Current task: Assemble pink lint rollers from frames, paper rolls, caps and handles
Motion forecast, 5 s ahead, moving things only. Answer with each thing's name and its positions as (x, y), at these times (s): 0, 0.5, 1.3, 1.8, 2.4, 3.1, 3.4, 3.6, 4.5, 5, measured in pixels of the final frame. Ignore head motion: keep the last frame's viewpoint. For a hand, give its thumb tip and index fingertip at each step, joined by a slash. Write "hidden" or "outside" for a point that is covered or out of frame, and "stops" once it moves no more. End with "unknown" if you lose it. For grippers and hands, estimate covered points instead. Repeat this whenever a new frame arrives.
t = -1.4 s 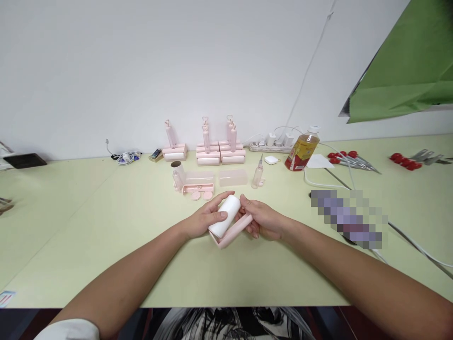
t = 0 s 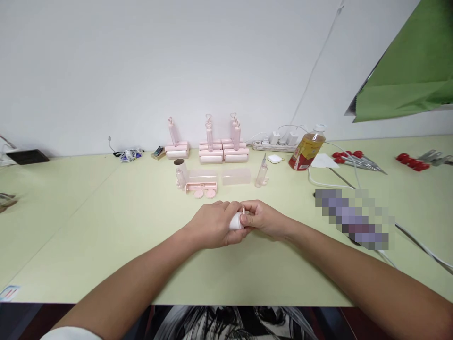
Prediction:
white lint paper roll: (234, 221) (234, 217) (222, 202) (216, 210) (208, 206) (210, 208) (213, 208) (215, 209) (220, 210) (210, 212)
pink lint roller frame: (239, 223) (239, 219) (229, 202) (225, 214) (217, 208) (219, 209) (222, 210) (223, 211) (229, 213) (222, 200)
clear roller handle: (262, 174) (262, 174) (262, 174) (261, 174) (245, 207) (240, 214) (243, 215) (245, 215) (243, 216) (235, 213)
left hand: (246, 231)/(239, 214) (245, 225)/(238, 210) (232, 204)/(225, 188) (230, 200)/(227, 196) (218, 191)/(216, 194) (221, 196)/(219, 190) (225, 199)/(222, 192) (227, 199)/(223, 193) (232, 199)/(225, 196) (233, 218)/(231, 201)
right hand: (241, 218)/(240, 220) (237, 216)/(242, 217) (251, 190)/(252, 186) (257, 178)/(259, 172) (243, 214)/(237, 206) (241, 218)/(233, 212) (241, 219)/(235, 219) (243, 220)/(235, 213) (244, 210)/(240, 198) (236, 210)/(240, 210)

